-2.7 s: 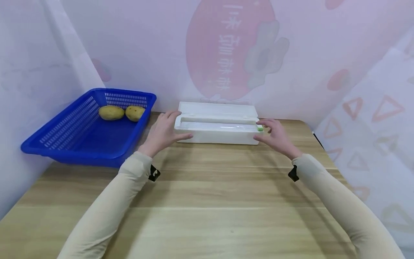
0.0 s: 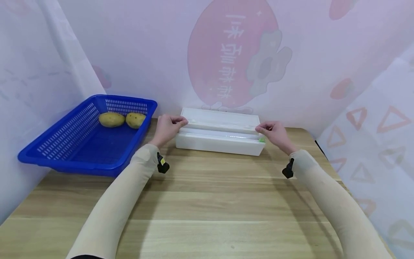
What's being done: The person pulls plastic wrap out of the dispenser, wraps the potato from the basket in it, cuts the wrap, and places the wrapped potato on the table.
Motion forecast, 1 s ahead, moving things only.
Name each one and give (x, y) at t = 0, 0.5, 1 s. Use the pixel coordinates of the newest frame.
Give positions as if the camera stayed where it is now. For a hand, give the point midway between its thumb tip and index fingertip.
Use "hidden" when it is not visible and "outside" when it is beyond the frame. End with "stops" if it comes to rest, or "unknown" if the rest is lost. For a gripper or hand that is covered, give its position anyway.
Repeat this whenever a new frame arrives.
clear plastic wrap sheet: (221, 129) (221, 123) (222, 118)
left hand: (180, 122) (179, 113) (178, 103)
right hand: (248, 129) (251, 120) (253, 110)

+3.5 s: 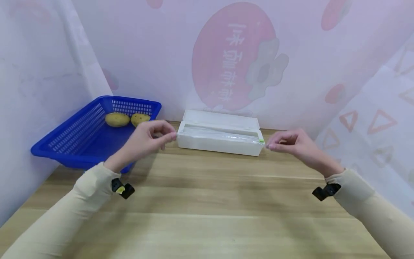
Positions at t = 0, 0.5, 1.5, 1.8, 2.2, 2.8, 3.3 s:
clear plastic wrap sheet: (221, 139) (218, 164) (214, 169) stops
left hand: (169, 136) (171, 172) (169, 186) (169, 186) (168, 187) (173, 167) (163, 106)
right hand: (262, 148) (251, 180) (241, 192) stops

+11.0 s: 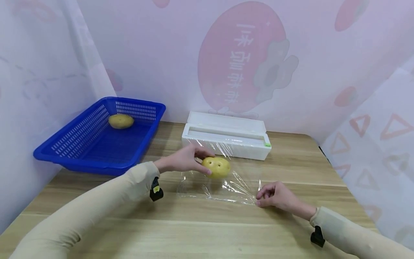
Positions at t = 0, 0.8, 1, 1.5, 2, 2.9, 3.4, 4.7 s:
yellow potato with dark spots: (217, 167) (223, 181) stops
left hand: (206, 166) (212, 177) (211, 177) (208, 174) (179, 189) (173, 195) (173, 189) (207, 182)

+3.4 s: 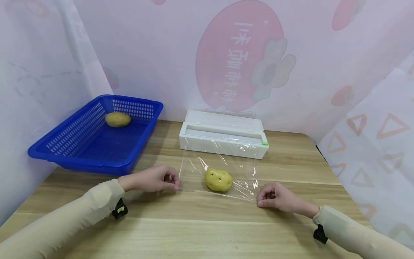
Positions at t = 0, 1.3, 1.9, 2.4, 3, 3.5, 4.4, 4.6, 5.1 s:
yellow potato with dark spots: (218, 181) (217, 180) (218, 181) (218, 179) (218, 177) (218, 176) (218, 174) stops
clear plastic wrap sheet: (219, 176) (223, 174) (224, 174) (223, 173) (222, 170) (221, 169) (220, 168) stops
left hand: (170, 188) (204, 181) (209, 180) (209, 177) (210, 175) (208, 174) (204, 167) (205, 166) (211, 170)
right hand: (251, 203) (252, 196) (251, 195) (251, 192) (219, 179) (215, 178) (215, 171) (216, 169) (216, 167)

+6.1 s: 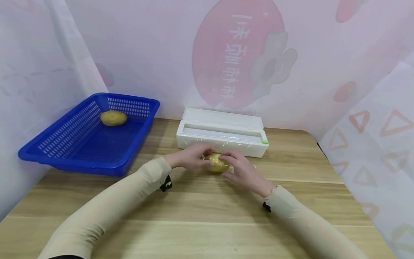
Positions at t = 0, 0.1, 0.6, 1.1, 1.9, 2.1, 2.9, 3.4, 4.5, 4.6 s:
yellow potato with dark spots: (217, 163) (217, 162) (218, 160) (217, 157) (218, 155) (219, 154) stops
clear plastic wrap sheet: (219, 158) (219, 157) (220, 156) (219, 154) (220, 151) stops
right hand: (213, 166) (213, 164) (212, 159) (213, 156) (215, 150) (216, 149) (217, 156) stops

